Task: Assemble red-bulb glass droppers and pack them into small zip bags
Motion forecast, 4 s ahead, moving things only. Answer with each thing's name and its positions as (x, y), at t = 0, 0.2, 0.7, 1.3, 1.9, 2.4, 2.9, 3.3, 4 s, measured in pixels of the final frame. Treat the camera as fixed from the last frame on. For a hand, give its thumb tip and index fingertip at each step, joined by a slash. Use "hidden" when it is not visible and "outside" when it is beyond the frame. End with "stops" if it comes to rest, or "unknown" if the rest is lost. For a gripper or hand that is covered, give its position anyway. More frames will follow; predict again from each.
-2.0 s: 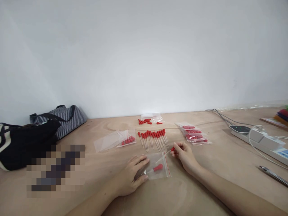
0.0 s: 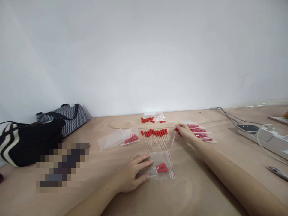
red-bulb glass dropper: (174, 136) (181, 145) (169, 152) (154, 164) stops
red-bulb glass dropper: hidden hidden (168, 137) (168, 137) (168, 138) (177, 147) (172, 148) (158, 159) (155, 161)
left hand: (148, 178)/(154, 163) (148, 177)/(154, 162) (149, 176)/(153, 158) (149, 176)/(152, 156) (148, 178)/(154, 161) (148, 177)/(152, 160) (148, 176)/(152, 157) (147, 176)/(150, 153) (148, 176)/(151, 154)
right hand: (174, 125)/(175, 129) (183, 131)/(185, 135) (174, 142)/(177, 147) (162, 157)/(164, 163) (165, 130)/(166, 131) (181, 136)/(184, 139) (180, 139)/(182, 141) (163, 153)/(166, 154) (162, 155)/(165, 160)

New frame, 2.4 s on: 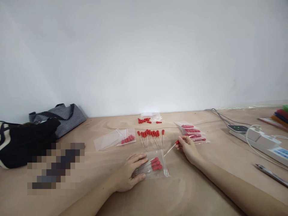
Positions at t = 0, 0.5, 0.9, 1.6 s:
red-bulb glass dropper: (172, 148) (168, 148) (153, 159) (151, 161)
left hand: (144, 177)/(149, 161) (144, 176)/(149, 158) (143, 176)/(146, 153) (144, 176)/(147, 154)
right hand: (177, 137)/(179, 139) (175, 139)/(177, 142) (159, 153)/(162, 154) (158, 156)/(161, 160)

